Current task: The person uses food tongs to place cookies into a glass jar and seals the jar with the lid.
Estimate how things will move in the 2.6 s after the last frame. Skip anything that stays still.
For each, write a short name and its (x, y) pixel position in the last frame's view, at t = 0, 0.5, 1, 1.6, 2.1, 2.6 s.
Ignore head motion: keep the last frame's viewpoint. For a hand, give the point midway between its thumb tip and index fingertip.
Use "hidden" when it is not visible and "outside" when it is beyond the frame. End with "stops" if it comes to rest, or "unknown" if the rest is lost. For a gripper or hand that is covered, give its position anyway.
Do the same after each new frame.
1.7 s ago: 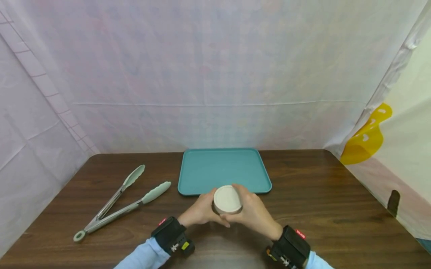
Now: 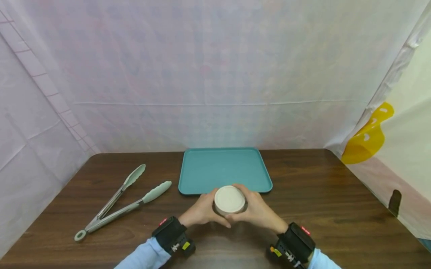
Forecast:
round white jar lid: (230, 200) (229, 199) (230, 200) (253, 196) (281, 183) (291, 177)
glass jar: (228, 211) (228, 211) (229, 212) (252, 208) (278, 194) (290, 190)
left hand: (228, 205) (228, 205) (228, 205) (251, 203) (276, 190) (285, 185)
right hand: (227, 199) (227, 200) (229, 202) (252, 199) (280, 186) (289, 179)

